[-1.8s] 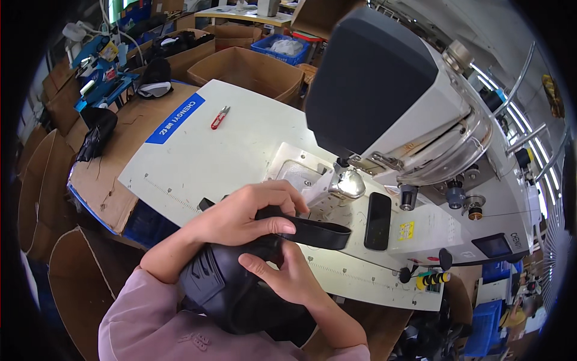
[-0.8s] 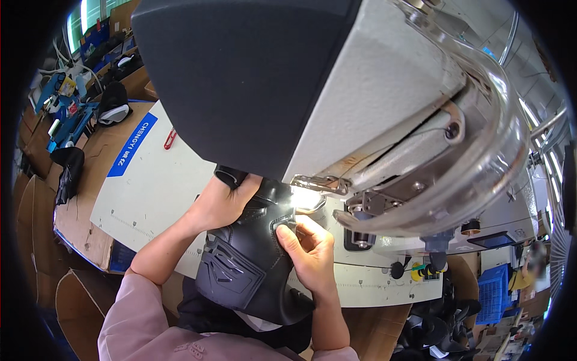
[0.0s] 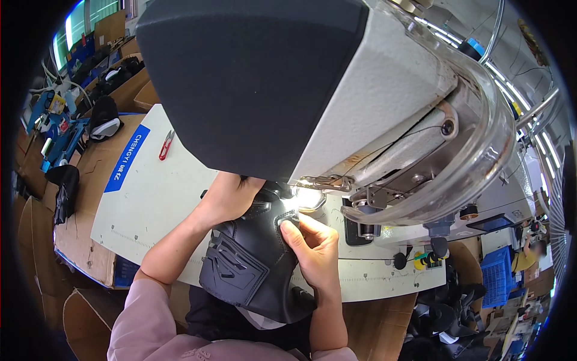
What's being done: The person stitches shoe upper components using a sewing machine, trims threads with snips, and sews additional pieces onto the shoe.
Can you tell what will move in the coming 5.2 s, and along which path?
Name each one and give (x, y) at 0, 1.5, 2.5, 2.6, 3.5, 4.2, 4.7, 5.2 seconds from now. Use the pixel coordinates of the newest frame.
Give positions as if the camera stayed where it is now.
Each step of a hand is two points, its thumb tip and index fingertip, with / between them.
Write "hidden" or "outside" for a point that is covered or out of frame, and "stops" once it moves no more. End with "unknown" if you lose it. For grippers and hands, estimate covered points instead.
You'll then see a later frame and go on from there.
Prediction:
black shoe upper with white lining: (252, 257) (263, 249) (285, 246) (282, 244) (271, 232) (260, 228) (256, 228) (246, 227)
left hand: (265, 167)/(269, 161) (258, 167)/(268, 159) (262, 178)/(266, 170) (260, 178)/(266, 169) (308, 295)/(287, 242) (257, 245)/(243, 262) (247, 223)/(230, 242) (240, 201)/(220, 218)
right hand: (284, 227)/(279, 217) (298, 228)/(302, 222) (317, 221)/(320, 219) (315, 220)/(319, 220) (348, 204)/(349, 202) (316, 196)/(313, 195) (324, 201)/(318, 204) (289, 226)/(283, 243)

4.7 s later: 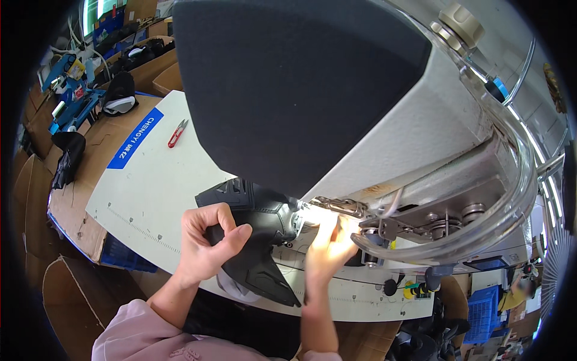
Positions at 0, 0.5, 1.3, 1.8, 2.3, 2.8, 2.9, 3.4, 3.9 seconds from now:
black shoe upper with white lining: (254, 235) (244, 231) (237, 229) (270, 241) (267, 239) (260, 235) (260, 236) (253, 238) (245, 226)
left hand: (246, 228)/(226, 244) (242, 205)/(219, 218) (242, 186)/(219, 199) (290, 276)/(274, 284) (281, 260)/(263, 272) (279, 251)/(259, 264) (279, 250)/(260, 264) (262, 216)/(239, 225) (257, 187)/(254, 179)
right hand: (325, 217)/(319, 219) (287, 237)/(278, 253) (279, 233)/(272, 250) (310, 248)/(314, 254) (304, 243)/(305, 250) (303, 241)/(302, 250) (304, 240)/(303, 251) (288, 235)/(289, 251) (282, 229)/(280, 247)

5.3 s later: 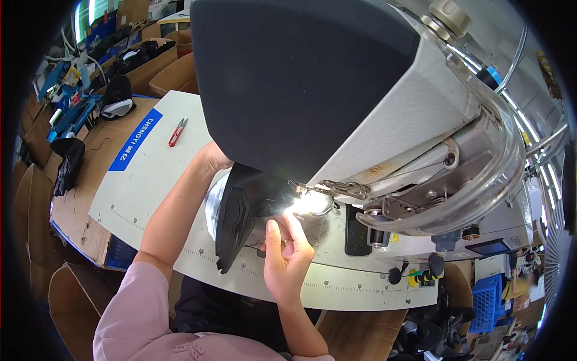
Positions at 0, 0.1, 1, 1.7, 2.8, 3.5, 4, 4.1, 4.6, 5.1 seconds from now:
black shoe upper with white lining: (243, 203) (242, 204) (251, 233) (258, 232) (258, 235) (260, 234) (261, 232) stops
left hand: (263, 145)/(270, 137) (260, 144)/(269, 137) (298, 220)/(281, 215) (281, 203)/(267, 191) (295, 223)/(260, 215) (284, 222)/(279, 199) (280, 205)/(283, 199) (280, 202)/(284, 191) (288, 198)/(285, 197) (283, 205)/(283, 196)
right hand: (270, 223)/(278, 206) (269, 222)/(276, 206) (280, 242)/(299, 235) (295, 247)/(316, 252) (281, 262)/(263, 271) (290, 269)/(278, 291) (296, 256)/(272, 282) (297, 251)/(268, 273) (292, 237)/(264, 252) (297, 235)/(266, 242)

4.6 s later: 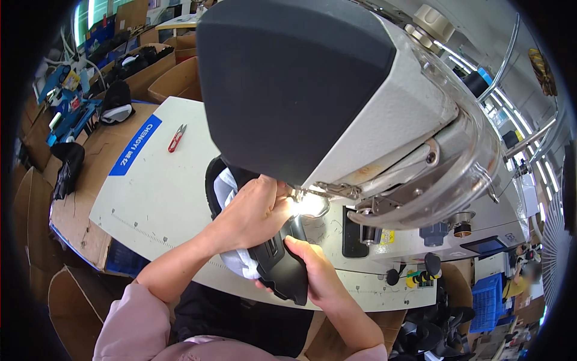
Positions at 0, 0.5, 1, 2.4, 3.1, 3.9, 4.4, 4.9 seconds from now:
black shoe upper with white lining: (260, 235) (261, 233) (264, 231) (270, 232) (265, 231) (236, 208) (164, 229) (211, 254)
left hand: (284, 202)/(281, 201) (280, 209)/(280, 200) (278, 212)/(272, 206) (285, 201)/(282, 199) (281, 202)/(283, 198) (225, 230)/(236, 210) (143, 171)/(141, 150) (178, 233)/(202, 244)
right hand: (289, 239)/(262, 255) (293, 238)/(263, 245) (299, 230)/(262, 239) (311, 235)/(283, 236) (303, 229)/(275, 234) (281, 225)/(246, 237) (184, 284)/(204, 266) (245, 267)/(256, 260)

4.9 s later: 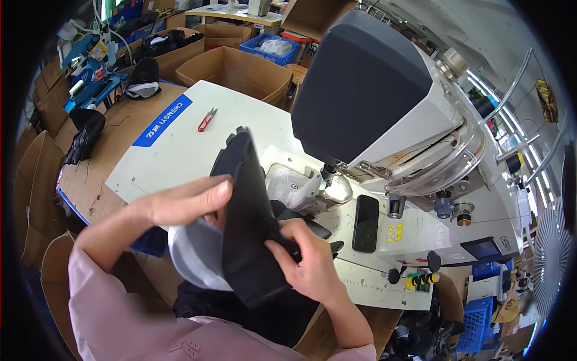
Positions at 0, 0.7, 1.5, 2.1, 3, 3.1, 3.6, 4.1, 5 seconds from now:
black shoe upper with white lining: (243, 226) (285, 218) (276, 198) (264, 196) (273, 206) (273, 206) (269, 207) (271, 204) (274, 200)
left hand: (228, 195)/(232, 217) (294, 183)/(293, 173) (304, 131)/(303, 116) (328, 215)/(304, 207) (319, 190)/(314, 193) (318, 193)/(307, 198) (317, 191)/(310, 195) (315, 190)/(302, 197) (314, 185)/(301, 185)
right hand: (270, 244)/(282, 237) (322, 215)/(327, 210) (312, 203)/(318, 210) (299, 211)/(303, 216) (312, 210)/(309, 214) (311, 209)/(308, 213) (311, 210)/(309, 213) (307, 207)/(306, 213) (280, 239)/(289, 230)

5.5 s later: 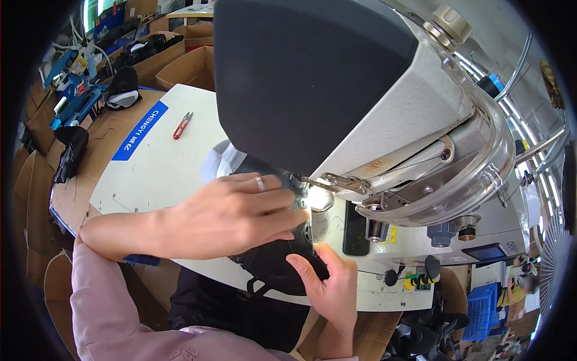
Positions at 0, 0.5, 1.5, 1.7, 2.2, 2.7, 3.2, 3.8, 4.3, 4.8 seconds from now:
black shoe upper with white lining: (266, 226) (267, 221) (266, 220) (267, 219) (267, 216) (267, 214) (274, 217) (287, 226) (284, 226) (275, 222)
left hand: (278, 234)/(293, 216) (287, 240)/(283, 220) (269, 202)/(276, 197) (270, 195)/(282, 192) (272, 187)/(285, 181) (276, 187)/(288, 178) (278, 194)/(288, 184) (285, 202)/(285, 187) (287, 200)/(284, 185) (271, 190)/(282, 177)
right hand: (288, 257)/(310, 259) (286, 258)/(304, 251) (282, 239)/(308, 221) (282, 235)/(306, 219) (278, 227)/(303, 214) (283, 222)/(308, 209) (293, 226)/(314, 207) (313, 232)/(323, 214) (319, 227)/(331, 210) (299, 221)/(317, 202)

